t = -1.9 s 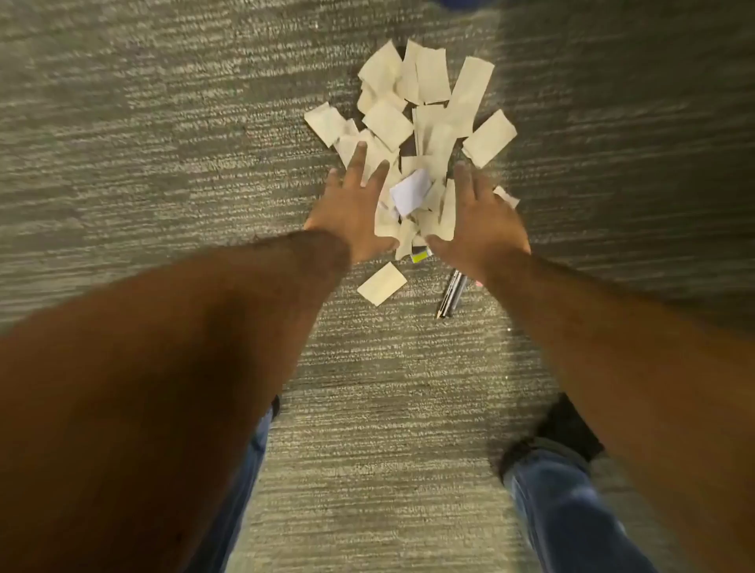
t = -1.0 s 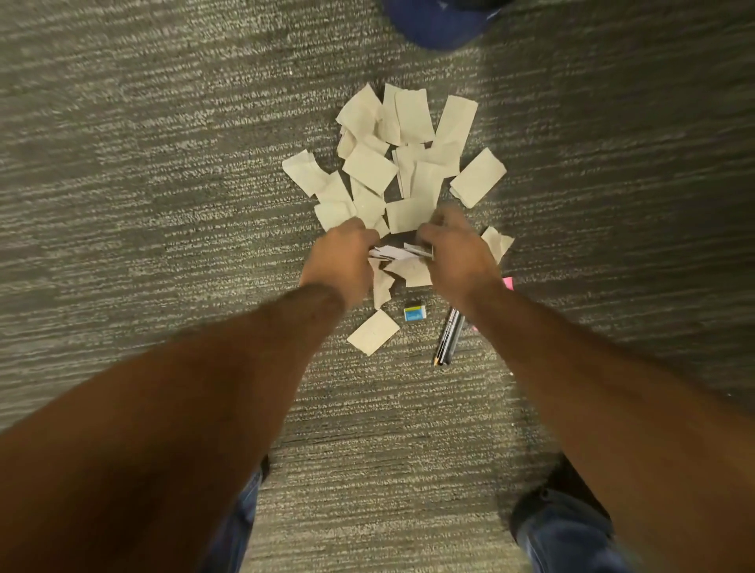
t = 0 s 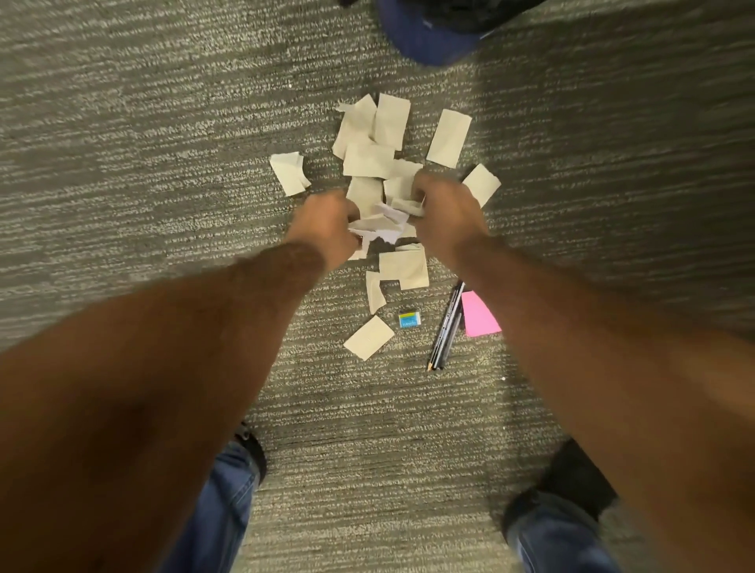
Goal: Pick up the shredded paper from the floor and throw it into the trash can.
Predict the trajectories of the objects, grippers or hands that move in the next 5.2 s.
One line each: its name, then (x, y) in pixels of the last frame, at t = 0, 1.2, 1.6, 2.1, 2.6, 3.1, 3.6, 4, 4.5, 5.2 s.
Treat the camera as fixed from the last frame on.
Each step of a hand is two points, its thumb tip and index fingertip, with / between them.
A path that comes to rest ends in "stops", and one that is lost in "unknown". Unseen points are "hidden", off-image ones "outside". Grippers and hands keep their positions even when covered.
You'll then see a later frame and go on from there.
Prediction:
bunch of beige and white paper scraps: (387, 219) outside outside outside outside outside outside outside outside hidden
handful of beige paper scraps: (369, 136) (369, 136) (369, 136) (369, 136) (369, 136) (385, 123) (392, 148) (375, 170) (433, 112) outside
small handful of beige paper scraps: (481, 184) (481, 184) (481, 184) (462, 192) (444, 187) (425, 181) (407, 177) (441, 186) (486, 124) outside
left hand: (346, 240)/(355, 225) outside (408, 1)/outside (333, 216)/(316, 154) (360, 191)/(336, 154) (372, 189)/(386, 119) (373, 190)/(384, 168) (351, 204)/(371, 188) (427, 158)/(436, 136) outside
right hand: (435, 219)/(419, 208) outside (537, 1)/outside (449, 212)/(467, 167) (409, 202)/(429, 160) (410, 195)/(391, 161) (443, 195)/(403, 158) (457, 191)/(453, 175) (506, 135)/(490, 132) outside

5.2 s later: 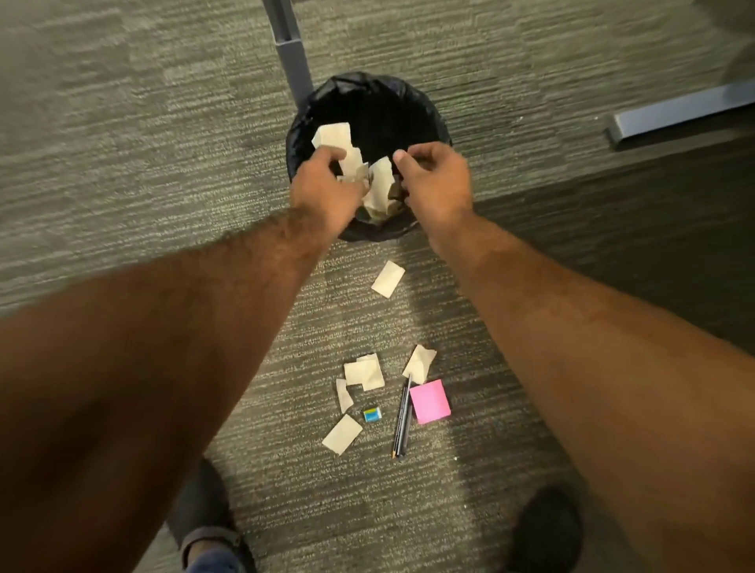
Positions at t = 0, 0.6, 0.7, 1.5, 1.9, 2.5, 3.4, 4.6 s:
handful of beige paper scraps: (340, 151) (361, 203) (361, 203) hidden hidden hidden hidden hidden
few beige paper scraps: (342, 434) (342, 434) (342, 434) (342, 434) (344, 435) (347, 431) (352, 382) (345, 325)
bunch of beige paper scraps: (419, 364) (419, 364) (419, 364) (413, 358) (365, 389) (384, 366) (384, 420) (381, 294)
left hand: (365, 184)/(346, 157) (360, 317)/(369, 310) (359, 333)/(366, 327) (345, 395)/(358, 381) (335, 442)/(341, 431) (338, 436)/(337, 417) (351, 382)/(344, 371) (349, 320)/(337, 318)
right hand: (400, 156)/(406, 159) (427, 301)/(425, 303) (424, 316)/(423, 317) (424, 359)/(425, 349) (370, 400)/(365, 392) (386, 367)/(382, 344) (394, 413)/(384, 401) (391, 302)/(390, 291)

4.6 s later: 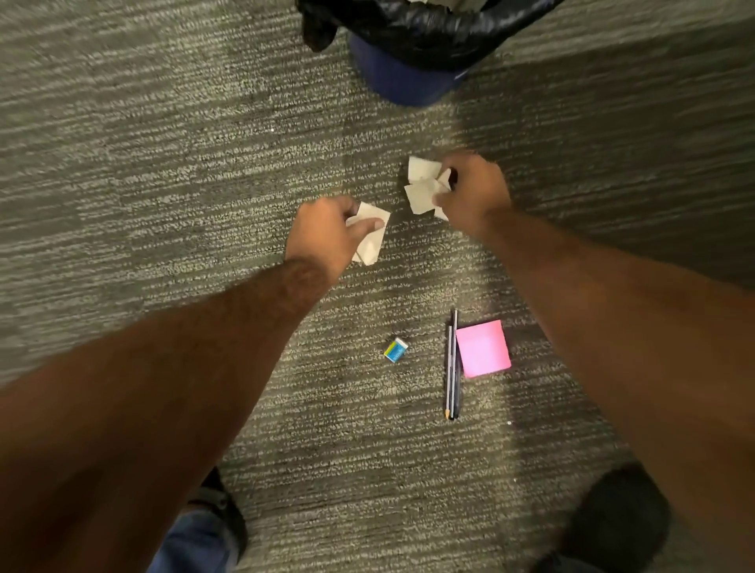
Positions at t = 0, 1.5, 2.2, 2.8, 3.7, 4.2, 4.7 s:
bunch of beige paper scraps: (427, 188) outside hidden hidden hidden hidden hidden
rectangular beige paper scrap: hidden (477, 241) (477, 241) (464, 245) (531, 137) outside outside
left hand: (378, 222)/(359, 220) outside (491, 167)/(467, 186) (463, 255)/(453, 253) (498, 141)/(502, 162) (429, 15)/(442, 66) (424, 178)/(422, 197)
right hand: (442, 201)/(441, 185) outside (528, 181)/(542, 157) (486, 268)/(480, 246) (578, 145)/(569, 152) outside (527, 119)/(523, 158)

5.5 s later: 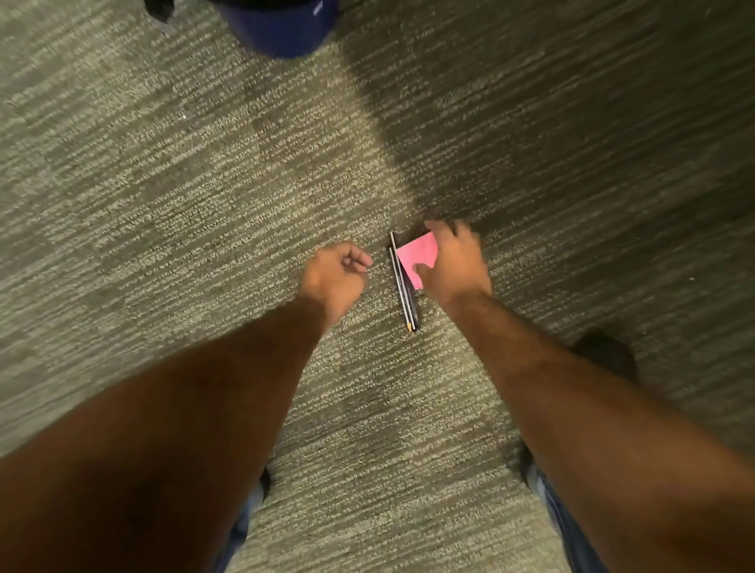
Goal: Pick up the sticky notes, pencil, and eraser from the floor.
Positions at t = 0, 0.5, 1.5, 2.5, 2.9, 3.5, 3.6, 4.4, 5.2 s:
pink sticky note pad: (419, 256) (427, 255) (302, 291) (328, 275) (340, 288) (345, 294) (346, 297) hidden hidden
small blue and yellow eraser: hidden hidden (336, 280) (338, 276) (349, 288) (353, 293) (355, 297) (545, 78) hidden
bunch of dark pencils and pens: (403, 284) (403, 284) (403, 284) (384, 257) (385, 264) (388, 287) (389, 291) hidden hidden
left hand: (355, 289)/(369, 271) (385, 280)/(381, 264) (297, 284)/(299, 272) (342, 280)/(331, 267) (352, 290)/(342, 277) (355, 297)/(346, 284) (355, 300)/(345, 287) unknown
right hand: (419, 269)/(431, 226) (426, 278)/(429, 235) (343, 290)/(348, 278) (384, 277)/(394, 257) (381, 279)/(400, 258) (393, 271)/(386, 265) (395, 273)/(384, 266) unknown

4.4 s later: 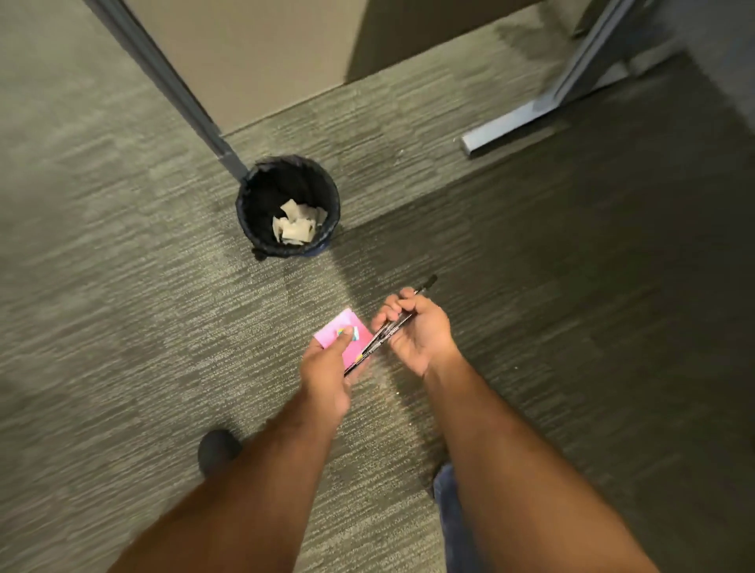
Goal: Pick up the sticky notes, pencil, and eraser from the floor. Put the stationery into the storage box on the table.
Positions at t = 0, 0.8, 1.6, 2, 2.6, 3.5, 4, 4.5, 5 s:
pink sticky note pad: (344, 337) (462, 297) hidden hidden hidden hidden hidden hidden hidden
small blue and yellow eraser: (349, 333) (477, 290) hidden hidden hidden hidden hidden hidden hidden
bunch of dark pencils and pens: (392, 327) outside hidden hidden hidden hidden hidden hidden hidden
left hand: (352, 335)/(349, 332) (481, 291)/(478, 260) unknown
right hand: (397, 314)/(406, 303) (742, 194)/(648, 190) unknown

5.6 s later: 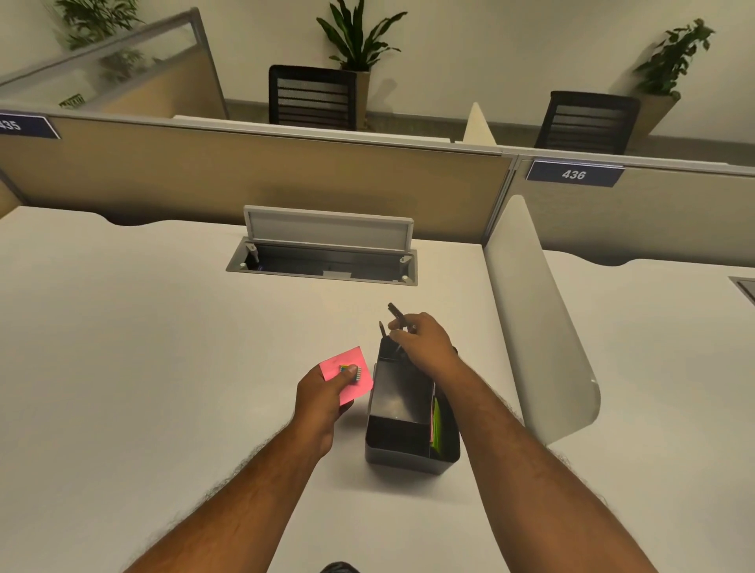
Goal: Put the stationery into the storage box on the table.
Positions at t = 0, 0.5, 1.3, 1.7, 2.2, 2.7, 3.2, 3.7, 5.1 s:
pink sticky note pad: (347, 375) (348, 371) (370, 362) (377, 368) (395, 377) (402, 375) (375, 365) (386, 367) (457, 414)
small blue and yellow eraser: (352, 373) (353, 370) (374, 360) (380, 365) (399, 373) (416, 374) (422, 393) hidden hidden
bunch of dark pencils and pens: (402, 321) (434, 329) (437, 346) (425, 343) (419, 340) stops
left hand: (352, 366)/(339, 358) (355, 364)/(341, 356) (379, 358)/(369, 348) (385, 362)/(372, 354) (406, 371)/(391, 361) (422, 376)/(404, 360) (370, 360)/(365, 351) (382, 363)/(368, 352) (407, 371)/(397, 348)
right hand: (389, 330)/(390, 329) (436, 304)/(424, 305) (448, 333)/(448, 333) (427, 350)/(429, 342) (432, 360)/(433, 357) (413, 384)/(418, 364) (423, 405)/(425, 386) (417, 436)/(409, 419) (469, 408)/(472, 405)

